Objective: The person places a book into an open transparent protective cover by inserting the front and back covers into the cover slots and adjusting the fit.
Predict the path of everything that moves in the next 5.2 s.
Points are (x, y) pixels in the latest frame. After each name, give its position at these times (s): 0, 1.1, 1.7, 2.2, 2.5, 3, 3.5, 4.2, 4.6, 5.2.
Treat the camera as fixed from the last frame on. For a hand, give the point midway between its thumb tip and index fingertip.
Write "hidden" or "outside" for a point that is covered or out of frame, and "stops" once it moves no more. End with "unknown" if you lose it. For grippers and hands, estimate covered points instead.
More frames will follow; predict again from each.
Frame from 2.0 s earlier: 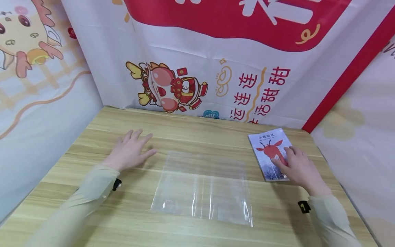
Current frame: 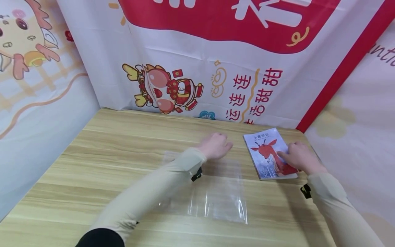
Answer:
left hand: (227, 141) (252, 145) (247, 151) (249, 151) (249, 151) (251, 151) (254, 151) (254, 157) (252, 157) (250, 155)

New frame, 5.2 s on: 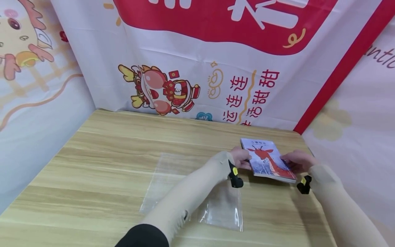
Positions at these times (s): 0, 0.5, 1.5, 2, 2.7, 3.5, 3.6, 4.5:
book with red deer illustration: (267, 159) (266, 160) (266, 163) (267, 162) (267, 159) (262, 153) (261, 153) (244, 154)
left hand: (247, 157) (247, 158) (245, 163) (246, 160) (246, 157) (241, 150) (239, 149) (224, 149)
right hand: (279, 161) (276, 160) (275, 163) (277, 163) (278, 159) (271, 154) (270, 154) (257, 155)

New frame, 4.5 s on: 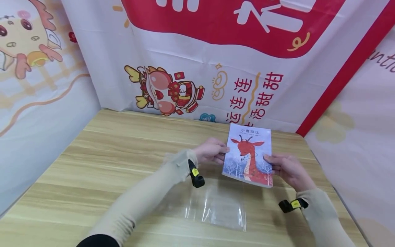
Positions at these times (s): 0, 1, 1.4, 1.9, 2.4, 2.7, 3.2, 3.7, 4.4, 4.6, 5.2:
book with red deer illustration: (248, 154) (233, 165) (229, 171) (225, 180) (224, 185) (223, 187) stops
left hand: (228, 150) (212, 161) (207, 168) (202, 177) (202, 182) (201, 185) (201, 188) stops
right hand: (260, 156) (248, 166) (243, 172) (239, 182) (238, 188) (236, 189) (235, 191) (236, 189) (235, 186) stops

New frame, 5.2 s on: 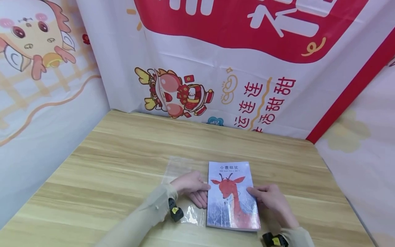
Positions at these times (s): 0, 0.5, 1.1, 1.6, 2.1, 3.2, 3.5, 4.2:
right hand: (244, 190) (245, 191) (247, 194) (247, 193) (249, 185) (245, 185) (240, 185) (231, 185)

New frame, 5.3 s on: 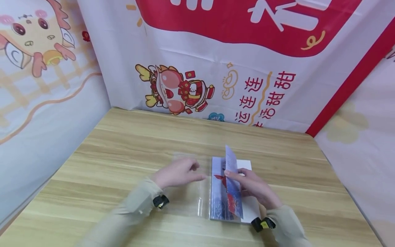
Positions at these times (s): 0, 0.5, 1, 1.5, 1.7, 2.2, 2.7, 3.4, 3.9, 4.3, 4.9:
left hand: (200, 174) (188, 175) (187, 180) (183, 181) (183, 181) unknown
right hand: (228, 173) (226, 171) (222, 169) (219, 170) (219, 170) (219, 169) (218, 169) (216, 169) (215, 172) (215, 171) (211, 171)

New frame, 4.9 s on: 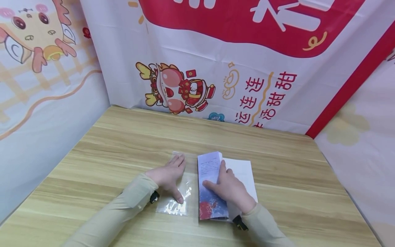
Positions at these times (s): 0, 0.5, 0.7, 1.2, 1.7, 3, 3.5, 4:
right hand: (211, 171) (207, 172) (206, 172) (203, 170) (205, 171) (209, 170) (207, 170) (203, 169)

